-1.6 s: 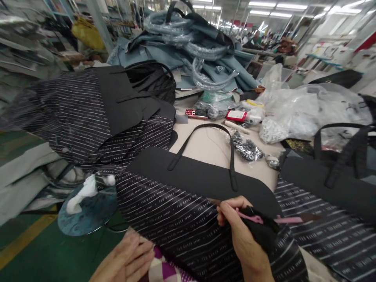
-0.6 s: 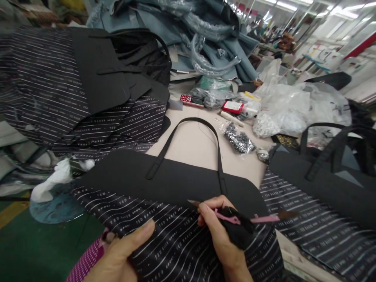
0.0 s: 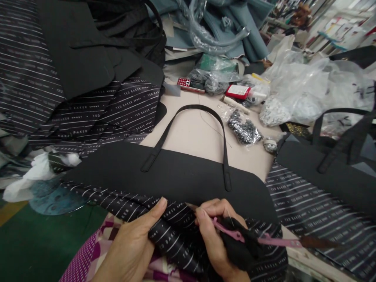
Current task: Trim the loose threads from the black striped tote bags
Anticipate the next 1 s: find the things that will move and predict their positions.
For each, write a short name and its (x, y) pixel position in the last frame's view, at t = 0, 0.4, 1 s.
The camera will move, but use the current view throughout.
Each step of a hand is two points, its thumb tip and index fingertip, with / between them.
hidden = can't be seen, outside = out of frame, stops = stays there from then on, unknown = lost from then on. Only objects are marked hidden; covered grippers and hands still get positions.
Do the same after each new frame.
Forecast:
thread snips with pink handle: (238, 235) (236, 236) (225, 241)
left hand: (169, 199)/(169, 194) (167, 200)/(166, 193) (170, 203)/(164, 186)
right hand: (201, 207)/(203, 223) (201, 207)/(201, 223) (195, 210)/(194, 224)

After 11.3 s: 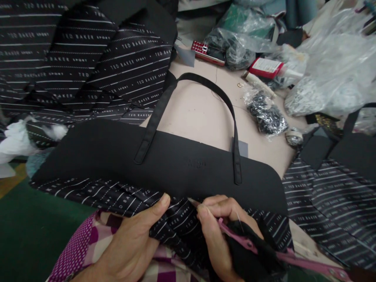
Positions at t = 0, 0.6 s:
thread snips with pink handle: (247, 243) (242, 237)

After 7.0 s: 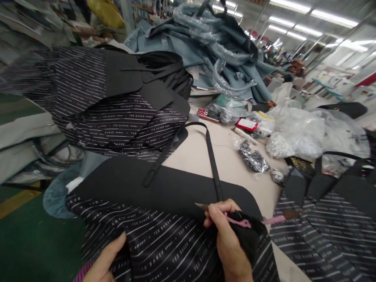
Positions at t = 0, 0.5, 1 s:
black striped tote bag: (170, 218) (177, 213) (172, 215)
thread snips with pink handle: (244, 223) (238, 239) (231, 241)
right hand: (212, 202)/(209, 216) (208, 215)/(207, 231) (201, 216)/(199, 233)

